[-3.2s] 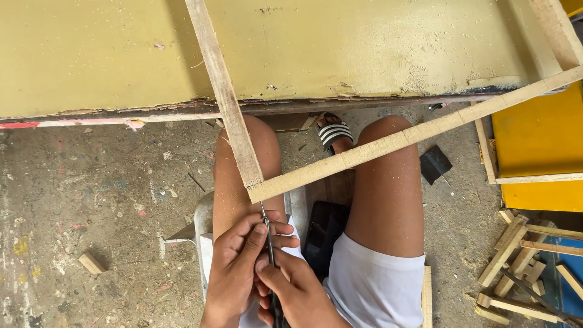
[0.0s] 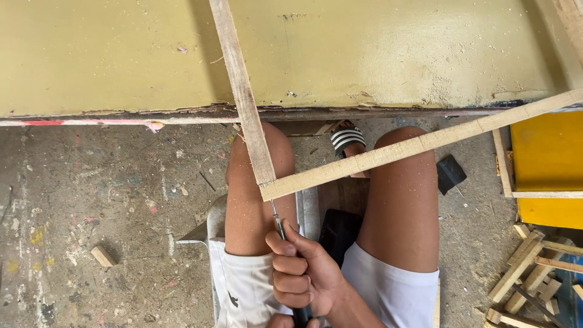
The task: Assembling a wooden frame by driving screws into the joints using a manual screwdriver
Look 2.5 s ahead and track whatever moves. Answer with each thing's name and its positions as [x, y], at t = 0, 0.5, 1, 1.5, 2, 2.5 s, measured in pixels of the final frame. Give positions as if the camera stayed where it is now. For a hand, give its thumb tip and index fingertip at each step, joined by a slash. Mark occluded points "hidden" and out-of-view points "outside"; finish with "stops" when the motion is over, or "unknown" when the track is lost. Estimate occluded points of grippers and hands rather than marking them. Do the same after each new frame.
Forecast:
black-handled screwdriver: [291, 273] [285, 276] [289, 276] [292, 263] [286, 258] [288, 263]
right hand: [283, 224]/[294, 252] [286, 248]/[270, 256] [282, 249]/[271, 271] [283, 228]/[280, 257] [284, 238]/[266, 257] [290, 272]/[274, 269]

